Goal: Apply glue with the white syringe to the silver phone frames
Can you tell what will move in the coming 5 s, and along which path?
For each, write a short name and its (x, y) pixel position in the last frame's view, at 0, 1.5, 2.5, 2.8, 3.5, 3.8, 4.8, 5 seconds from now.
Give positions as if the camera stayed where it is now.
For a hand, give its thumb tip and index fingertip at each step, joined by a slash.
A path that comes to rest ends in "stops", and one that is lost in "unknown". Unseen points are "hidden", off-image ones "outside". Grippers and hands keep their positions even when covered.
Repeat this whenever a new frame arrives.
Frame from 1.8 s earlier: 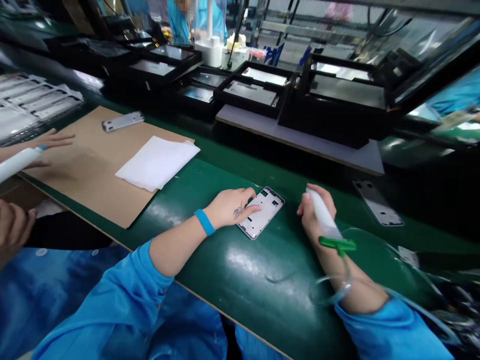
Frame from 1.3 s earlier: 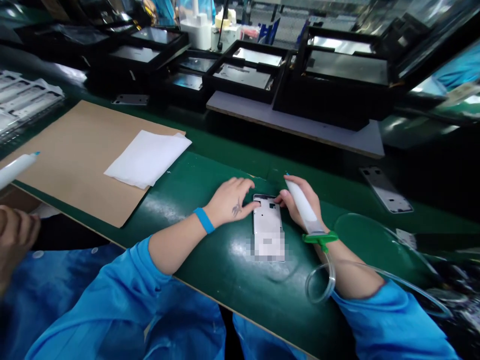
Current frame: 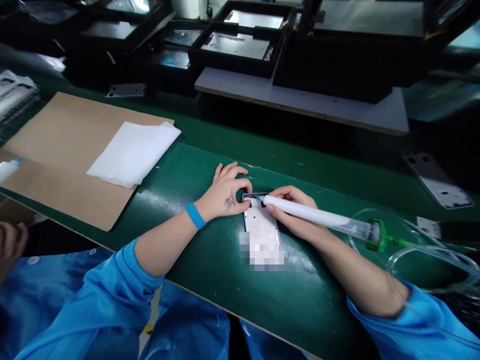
white glue syringe: (319, 217) (321, 218) (325, 219) (328, 218) (332, 219) (331, 219) (326, 215) (325, 215)

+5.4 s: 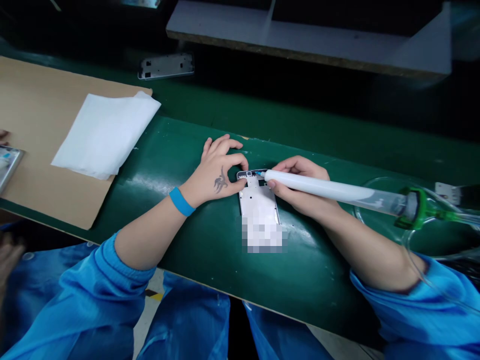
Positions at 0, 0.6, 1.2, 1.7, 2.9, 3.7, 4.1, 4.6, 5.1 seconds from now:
white glue syringe: (336, 192) (339, 200) (277, 217) (288, 181) (338, 191) (316, 202) (313, 202) (316, 202) (319, 202)
silver phone frame: (260, 209) (250, 192) (377, 110) stops
silver phone frame: (166, 66) (166, 66) (166, 66) (189, 65) (249, 221) (247, 218) stops
left hand: (245, 181)/(243, 176) (236, 150)/(228, 143) (201, 93)/(196, 86) (207, 51)/(205, 36) (246, 198)/(243, 178) stops
right hand: (264, 181)/(273, 175) (274, 183)/(274, 159) (254, 186)/(250, 165) (260, 161)/(259, 139) (270, 181)/(268, 177) (248, 191)/(258, 181) (249, 192)/(257, 180) (250, 193)/(258, 183) (252, 193)/(259, 184)

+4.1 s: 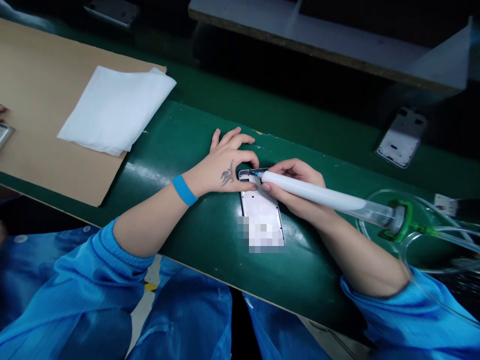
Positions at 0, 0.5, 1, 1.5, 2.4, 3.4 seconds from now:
white glue syringe: (329, 198) (331, 199) (333, 199) (337, 198) (339, 200) (324, 202)

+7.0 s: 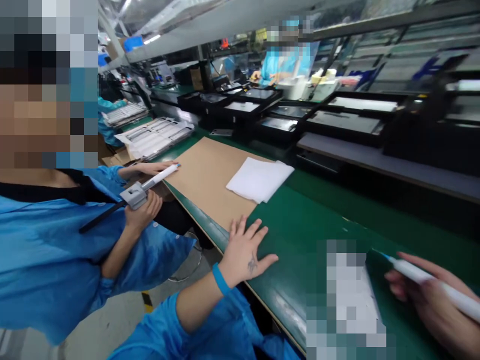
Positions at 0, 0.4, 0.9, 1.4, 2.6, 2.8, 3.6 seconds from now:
white glue syringe: (443, 291) outside (434, 332) outside (339, 202) (349, 199) outside
silver phone frame: (354, 295) (354, 295) (361, 273) (458, 234) outside stops
silver phone frame: (313, 160) (313, 160) (313, 160) (313, 160) (332, 175) (329, 183) (351, 260)
left hand: (277, 258)/(266, 229) (335, 277)/(324, 242) (358, 260)/(348, 230) (346, 220)/(332, 221) (321, 219)/(311, 217) (321, 219)/(311, 217) (344, 256)/(334, 228)
right hand: (408, 270)/(391, 258) (385, 260)/(386, 246) (373, 270)/(363, 248) (462, 242)/(475, 228) (331, 187)/(334, 173) (333, 194)/(344, 176) (438, 257)/(400, 247)

